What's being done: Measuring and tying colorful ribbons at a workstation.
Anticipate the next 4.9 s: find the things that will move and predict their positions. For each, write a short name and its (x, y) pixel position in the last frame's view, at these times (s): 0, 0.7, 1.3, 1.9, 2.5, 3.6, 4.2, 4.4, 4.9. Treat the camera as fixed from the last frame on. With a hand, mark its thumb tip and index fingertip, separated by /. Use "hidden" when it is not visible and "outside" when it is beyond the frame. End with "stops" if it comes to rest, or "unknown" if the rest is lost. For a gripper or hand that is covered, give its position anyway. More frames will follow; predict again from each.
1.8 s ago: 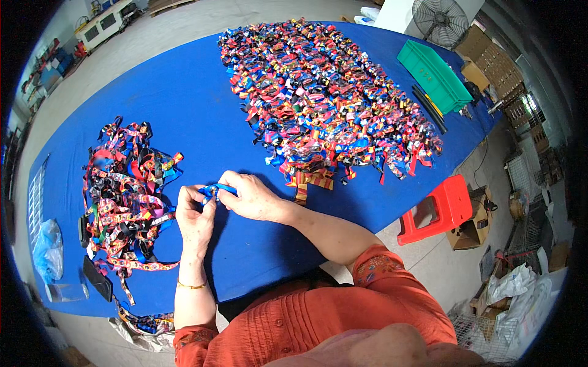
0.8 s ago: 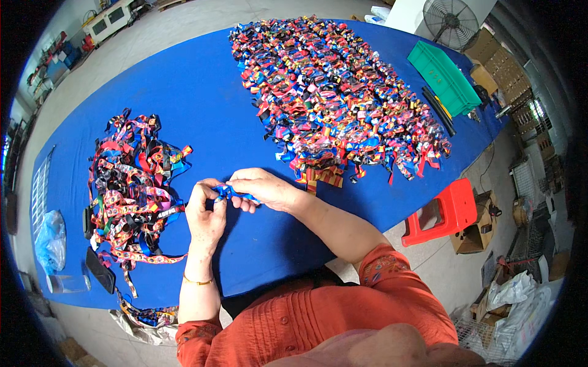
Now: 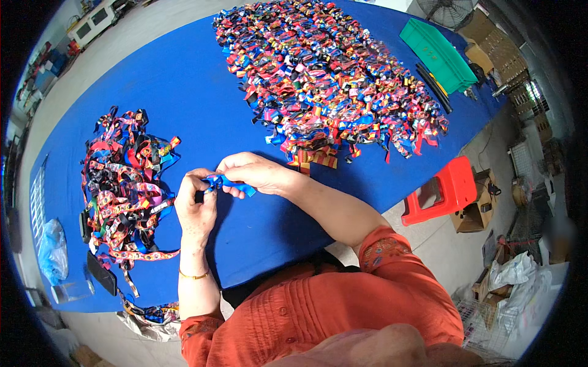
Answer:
blue patterned ribbon: (219, 182) (222, 183) (222, 185) (222, 183) (227, 171) (223, 173) (220, 185) (224, 182) (218, 180)
left hand: (211, 187)/(205, 189) (216, 191)/(209, 194) (220, 193)/(209, 199) (216, 191)/(210, 196) (225, 191)/(222, 197) (219, 175)/(222, 172) (221, 181)/(219, 183) stops
right hand: (222, 175)/(219, 181) (225, 172)/(222, 176) (223, 170)/(223, 175) (222, 167)/(220, 171) (224, 156)/(224, 159) (227, 160)/(224, 157) (220, 171)/(218, 168) (221, 166)/(222, 165) (216, 171)/(218, 167)

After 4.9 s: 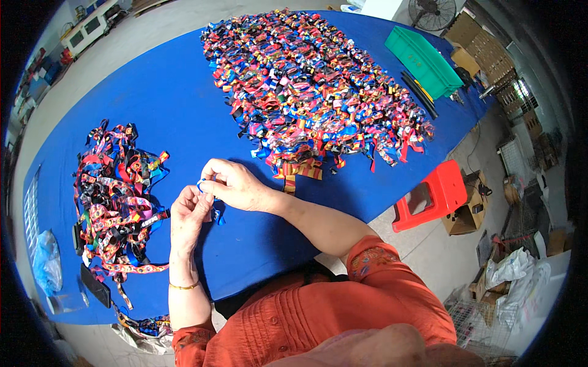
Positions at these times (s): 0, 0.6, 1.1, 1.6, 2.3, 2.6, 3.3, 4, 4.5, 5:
blue patterned ribbon: (206, 195) (209, 192) (203, 179) (199, 182) (201, 183) (202, 183) (202, 184) (203, 182) (210, 183) (205, 179)
left hand: (210, 194)/(206, 200) (214, 198)/(206, 199) (193, 185)/(196, 178) (201, 186)/(201, 181) (197, 185)/(195, 182) (200, 186)/(198, 181) (201, 190)/(209, 195) (197, 185)/(206, 191) (205, 187)/(212, 196) (205, 185)/(212, 194)
right hand: (204, 186)/(205, 181) (206, 176)/(207, 176) (209, 179)/(215, 180) (207, 180)/(211, 180) (210, 184)/(214, 184) (210, 184)/(213, 182) (209, 180)/(212, 181) (213, 176)/(210, 174) (216, 171)/(214, 170) (216, 178)/(212, 175)

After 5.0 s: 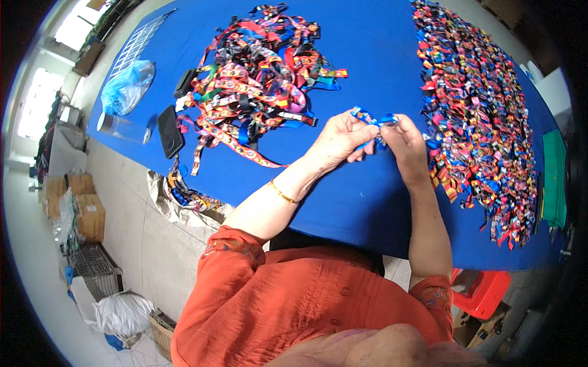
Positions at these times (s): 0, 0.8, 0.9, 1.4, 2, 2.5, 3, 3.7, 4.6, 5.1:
blue patterned ribbon: (376, 123) (378, 117) (373, 115) (371, 114) (368, 120) (368, 123) (366, 125) (369, 125) (368, 112) (359, 108)
left hand: (375, 128)/(373, 140) (372, 125)/(369, 121) (371, 125)/(370, 124) (363, 114)/(367, 115) (361, 119)/(362, 124) (361, 121)/(363, 125) (360, 125)/(360, 123) (368, 125)/(371, 122) (362, 111)/(361, 115) (354, 118)/(354, 119)
right hand: (384, 129)/(382, 124) (385, 124)/(384, 121) (383, 125)/(376, 121) (424, 125)/(416, 136) (531, 316)/(486, 308) (528, 322)/(493, 310) (513, 317)/(482, 303) (382, 115)/(387, 115) (372, 112)/(379, 101) (369, 115)/(374, 105)

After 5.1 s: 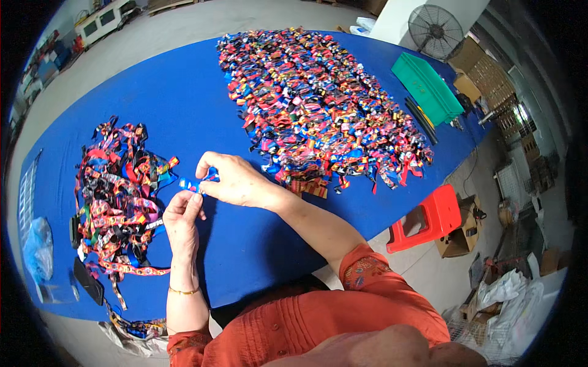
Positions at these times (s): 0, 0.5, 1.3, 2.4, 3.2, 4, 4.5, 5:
blue patterned ribbon: (197, 185) (194, 184) (205, 182) (210, 191) (212, 182) (204, 197) (201, 199) (200, 202)
left hand: (198, 195)/(199, 195) (195, 195)/(196, 194) (203, 192)/(206, 192) (212, 192)/(206, 198) (207, 186)/(206, 190) (196, 192)/(197, 200) (192, 195)/(193, 201) (190, 196)/(191, 205)
right hand: (205, 187)/(206, 174) (201, 189)/(204, 173) (210, 181)/(211, 168) (206, 182)/(209, 182) (215, 184)/(211, 168) (210, 198)/(209, 200) (205, 204)/(210, 203) (205, 203)/(207, 200)

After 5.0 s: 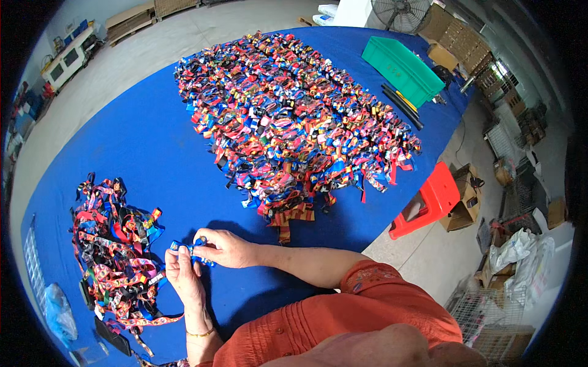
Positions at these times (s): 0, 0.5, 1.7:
left hand: (180, 247)/(184, 256) (182, 247)/(185, 256) (184, 241)/(190, 243)
right hand: (196, 250)/(197, 245) (193, 248)/(197, 248) (201, 234)/(202, 235)

